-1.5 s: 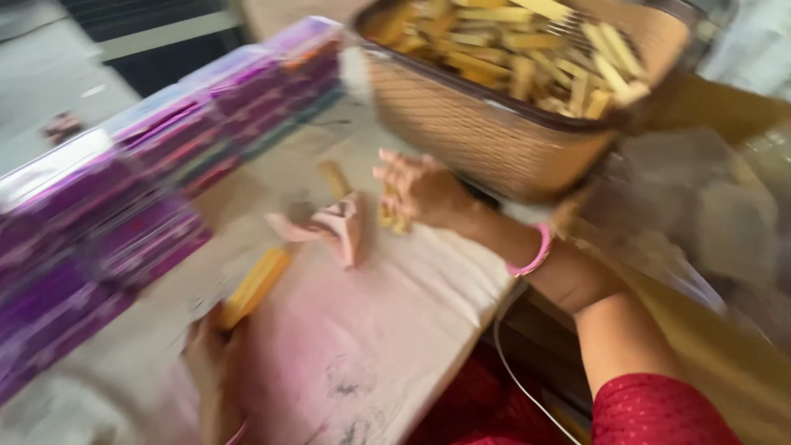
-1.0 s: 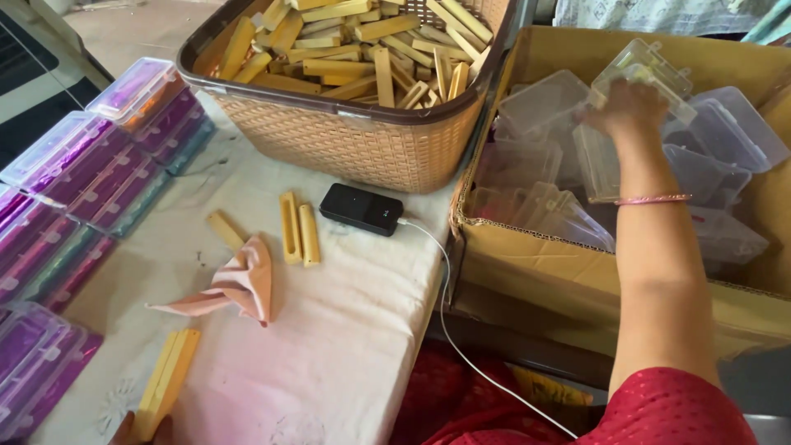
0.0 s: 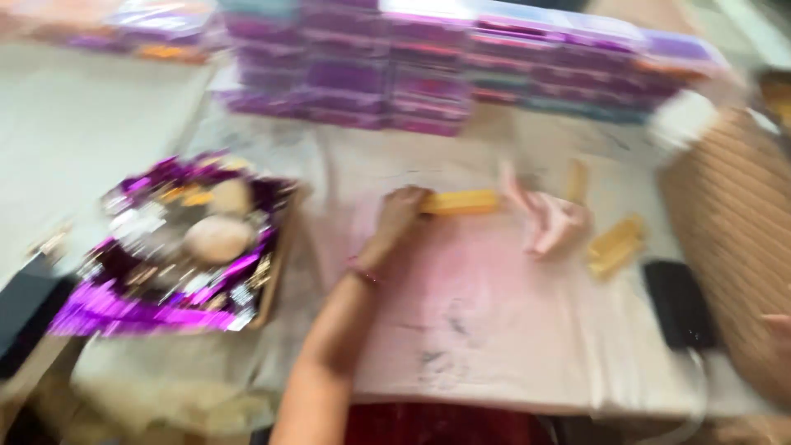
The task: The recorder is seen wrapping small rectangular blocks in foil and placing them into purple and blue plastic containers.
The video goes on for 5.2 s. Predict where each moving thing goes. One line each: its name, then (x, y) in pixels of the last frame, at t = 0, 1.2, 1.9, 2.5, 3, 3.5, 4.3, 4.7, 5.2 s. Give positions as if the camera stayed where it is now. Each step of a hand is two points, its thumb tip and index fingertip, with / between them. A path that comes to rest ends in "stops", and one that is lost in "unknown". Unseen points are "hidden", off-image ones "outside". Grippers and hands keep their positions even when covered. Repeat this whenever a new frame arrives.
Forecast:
pair of yellow rectangular blocks: (457, 201) (416, 212) (416, 212) (416, 212) (416, 212) (416, 212) (416, 212) (416, 212) (435, 206)
copper-brown and silver foil sheet: (173, 241) (189, 235) (201, 221) (226, 186) (237, 237) (309, 282) (308, 294) (349, 227) (393, 209)
pale pink oval stone: (219, 239) (203, 256) (216, 251) (237, 226) (286, 157) (242, 230) (201, 255) (203, 261) (205, 268)
left hand: (433, 212)/(434, 193) (137, 249)/(134, 247) (182, 256)/(177, 244) (188, 263)/(193, 265) (213, 260)/(191, 262) (231, 266)/(190, 263) (179, 248)/(186, 233) (219, 232)/(209, 215) (405, 228)/(411, 204)

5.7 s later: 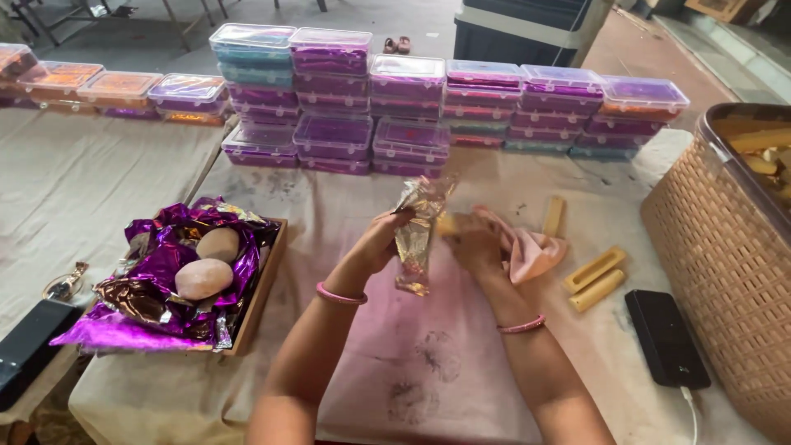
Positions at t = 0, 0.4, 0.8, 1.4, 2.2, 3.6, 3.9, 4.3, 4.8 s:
pair of yellow rectangular blocks: (447, 225) (474, 195) (416, 216) (407, 255) (406, 265) hidden hidden hidden hidden
copper-brown and silver foil sheet: (418, 232) (431, 225) (428, 238) (422, 233) (414, 236) (418, 239) (418, 239) (414, 238) (411, 250)
left hand: (409, 213)/(419, 211) (418, 221)/(428, 224) (407, 223)/(417, 224) (399, 272)/(393, 228) (400, 283)/(401, 255) (398, 266)/(390, 261) (396, 264)/(397, 254) (395, 262)/(401, 259) (393, 247)/(391, 240)
right hand: (443, 240)/(454, 215) (467, 211)/(490, 195) (418, 240)/(428, 217) (419, 269)/(419, 244) (421, 269)/(422, 238) (442, 269)/(446, 268) (443, 265)/(447, 263) (443, 269)/(438, 265) (437, 269)/(439, 261)

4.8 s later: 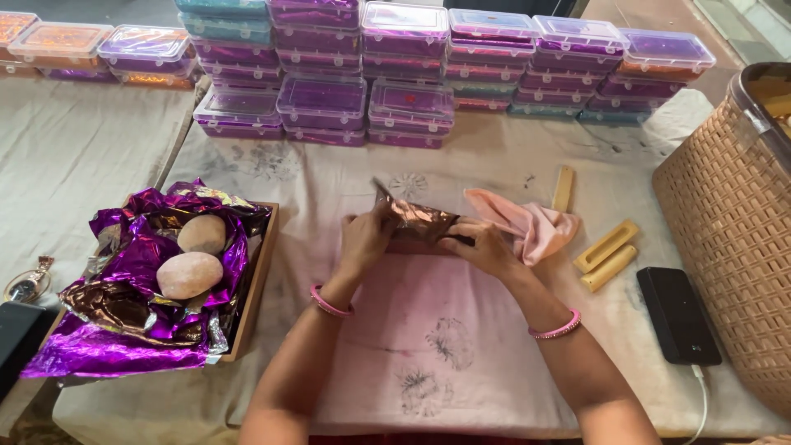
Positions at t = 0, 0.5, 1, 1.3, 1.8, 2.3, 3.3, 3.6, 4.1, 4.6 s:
copper-brown and silver foil sheet: (418, 225) (421, 209) (423, 217) (417, 218) (423, 221) (423, 220) (421, 217) (423, 220) stops
left hand: (398, 223)/(396, 214) (422, 253)/(413, 229) (414, 257)/(407, 233) (411, 260)/(406, 238) (428, 254)/(414, 220) (425, 249)/(412, 231) (415, 240)/(406, 225) (401, 224)/(391, 199) (413, 249)/(412, 232) (408, 240)/(408, 229)
right hand: (445, 244)/(447, 235) (446, 236)/(444, 222) (463, 217)/(465, 205) (437, 252)/(431, 236) (442, 252)/(436, 237) (443, 246)/(435, 232) (437, 251)/(431, 236) (438, 253)/(433, 235) (441, 253)/(438, 232) (464, 218)/(466, 217)

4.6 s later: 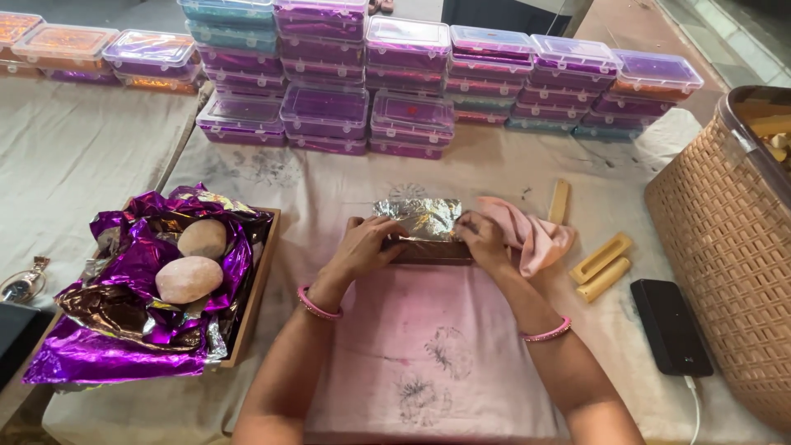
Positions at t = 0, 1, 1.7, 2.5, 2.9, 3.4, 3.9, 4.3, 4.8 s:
copper-brown and silver foil sheet: (423, 231) (424, 233) (418, 246) (419, 249) (423, 245) (421, 250) (425, 248) (422, 251) (419, 252)
right hand: (458, 227)/(461, 227) (439, 247)/(448, 208) (441, 249)/(463, 195) (447, 259)/(440, 226) (445, 259)/(442, 245) (448, 252)/(443, 242) (445, 256)/(444, 246) (439, 285)/(440, 248) (441, 268)/(442, 251)

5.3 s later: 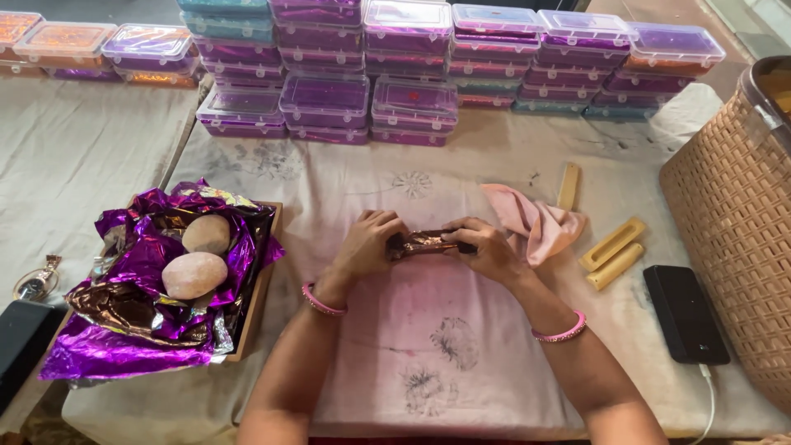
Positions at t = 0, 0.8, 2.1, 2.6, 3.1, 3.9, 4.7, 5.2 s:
left hand: (408, 257)/(406, 239) (394, 246)/(411, 235) (399, 256)/(414, 239) (393, 243)/(407, 231) (397, 249)/(410, 237) (404, 233)/(410, 220) (415, 242)/(419, 233) (408, 241)/(413, 232)
right hand: (448, 254)/(445, 237) (464, 236)/(460, 200) (446, 249)/(454, 218) (474, 234)/(467, 232) (442, 258)/(443, 225) (447, 247)/(446, 231) (455, 239)/(457, 230) (452, 240)/(451, 226)

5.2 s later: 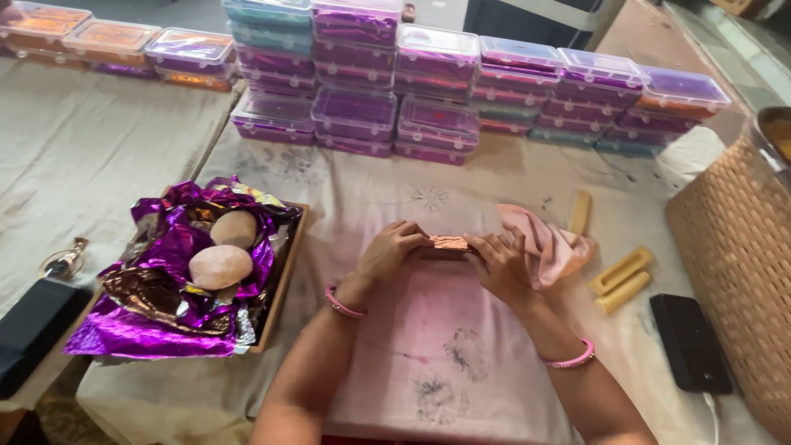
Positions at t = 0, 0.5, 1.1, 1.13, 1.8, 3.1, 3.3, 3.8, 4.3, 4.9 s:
copper-brown and silver foil sheet: (447, 246) (447, 248) (453, 237) (457, 236) (425, 249) (437, 250) (452, 238) (461, 215) (461, 200) (443, 220)
clear plastic container with hinged lid: hidden hidden hidden hidden outside hidden outside (521, 132) (465, 197) (465, 197)
left hand: (423, 253)/(429, 245) (430, 253)/(432, 238) (418, 234)/(433, 226) (420, 234)/(435, 225) (401, 256)/(400, 238) (412, 252)/(411, 235) (422, 240)/(431, 227) (435, 232)/(433, 210) (435, 216)/(426, 194) (438, 226)/(438, 204)
right hand: (466, 255)/(466, 241) (464, 258)/(463, 239) (711, 297)/(743, 267) (777, 315)/outside outside unknown

